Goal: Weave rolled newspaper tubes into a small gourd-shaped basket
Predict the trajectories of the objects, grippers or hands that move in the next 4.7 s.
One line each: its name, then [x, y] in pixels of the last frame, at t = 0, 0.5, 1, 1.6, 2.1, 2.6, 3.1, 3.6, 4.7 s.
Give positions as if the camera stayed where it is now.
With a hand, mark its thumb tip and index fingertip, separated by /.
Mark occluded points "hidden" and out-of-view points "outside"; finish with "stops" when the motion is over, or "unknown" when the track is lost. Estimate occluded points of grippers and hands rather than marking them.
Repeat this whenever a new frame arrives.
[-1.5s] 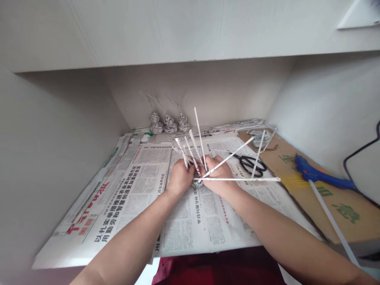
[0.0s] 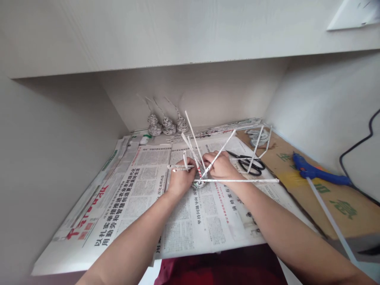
partly woven newspaper basket with long spokes: [198, 180] [199, 179] [200, 180] [199, 182] [198, 184] [201, 183] [201, 184] [204, 186] [206, 186]
left hand: [195, 168]/[197, 168] [195, 168]/[196, 167] [195, 168]/[196, 166] [198, 173]/[200, 170] [193, 173]/[197, 171] [198, 170]/[197, 171] [196, 171]/[198, 169] [199, 174]/[201, 173] [201, 175]/[208, 170]
right hand: [206, 163]/[204, 164] [204, 171]/[201, 171] [203, 168]/[206, 170] [200, 169]/[204, 173] [197, 171]/[199, 172] unknown

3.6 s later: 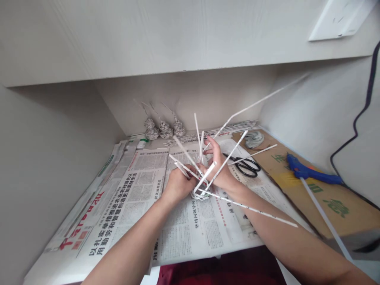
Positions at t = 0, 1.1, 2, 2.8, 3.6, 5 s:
left hand: [195, 178]/[198, 176] [197, 178]/[205, 173] [196, 177]/[201, 178] [196, 178]/[198, 176] [195, 178]/[198, 178] [196, 176]/[195, 178]
right hand: [200, 164]/[208, 139] [209, 153]/[214, 143] [202, 173]/[205, 176] [204, 174]/[207, 180] [202, 176]/[204, 177] [203, 173]/[199, 174]

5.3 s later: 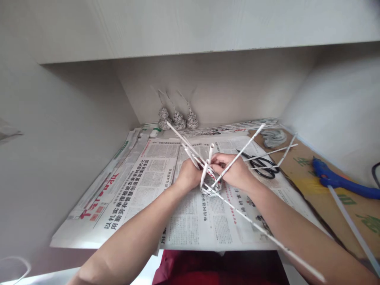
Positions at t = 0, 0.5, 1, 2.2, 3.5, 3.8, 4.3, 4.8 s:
partly woven newspaper basket with long spokes: [210, 184] [208, 178] [208, 178] [200, 164] [207, 180] stops
left hand: [208, 170]/[208, 169] [202, 165]/[203, 165] [205, 167]/[205, 167] [202, 156]/[193, 156] [204, 168]/[208, 167] [203, 167]/[205, 168] [203, 168]/[204, 168] [207, 169]/[206, 169]
right hand: [212, 167]/[208, 167] [213, 169]/[207, 166] [211, 167]/[211, 166] [225, 147]/[213, 148] [207, 170]/[207, 167] [208, 165]/[208, 167] [212, 169]/[210, 166] [209, 163]/[212, 165]

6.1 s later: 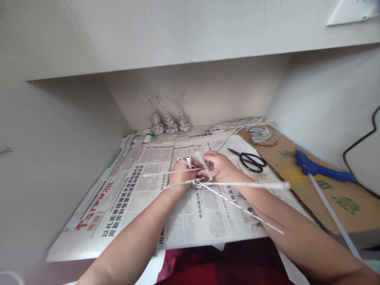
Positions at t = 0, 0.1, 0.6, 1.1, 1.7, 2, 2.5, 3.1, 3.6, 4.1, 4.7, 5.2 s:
left hand: [198, 170]/[198, 170] [198, 170]/[197, 170] [199, 170]/[199, 171] [200, 168]/[202, 168] [198, 166]/[203, 164] [198, 166]/[202, 165] [199, 166]/[201, 167] [198, 167]/[201, 167] [200, 167]/[201, 168] [202, 170]/[204, 169] stops
right hand: [200, 174]/[201, 167] [201, 169]/[202, 167] [203, 161]/[205, 162] [205, 162]/[204, 158] [203, 160]/[209, 157] [201, 158]/[203, 155] [210, 160]/[215, 163] [210, 160]/[210, 162] [208, 166]/[204, 167] [208, 168]/[205, 168] [207, 169]/[207, 170] [209, 171]/[209, 170]

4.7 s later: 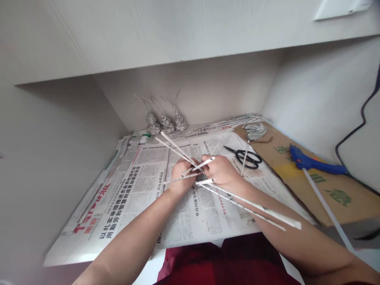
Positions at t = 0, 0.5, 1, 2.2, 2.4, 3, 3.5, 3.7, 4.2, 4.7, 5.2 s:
left hand: [197, 169]/[202, 169] [198, 169]/[201, 170] [194, 169]/[196, 168] [191, 176]/[198, 169] [196, 172]/[201, 166] [189, 166]/[192, 165] [195, 165]/[195, 165] [196, 165]/[197, 165] [196, 166]/[201, 165] stops
right hand: [203, 167]/[203, 168] [205, 169]/[205, 168] [205, 171]/[198, 169] [197, 165]/[198, 166] [197, 166]/[197, 167] [202, 162]/[205, 165] [201, 162]/[203, 163] [201, 162]/[200, 161] [204, 149]/[204, 149] [206, 152]/[208, 158] [201, 159]/[208, 161]

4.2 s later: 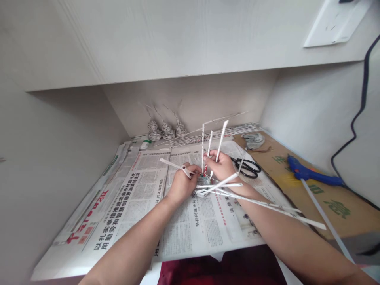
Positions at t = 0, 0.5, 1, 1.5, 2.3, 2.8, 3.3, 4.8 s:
right hand: [205, 158]/[205, 157] [207, 160]/[209, 166] [202, 168]/[209, 169] [208, 169]/[212, 174] [206, 173]/[205, 175] [207, 173]/[208, 175] [212, 179]/[212, 180] [201, 172]/[199, 173]

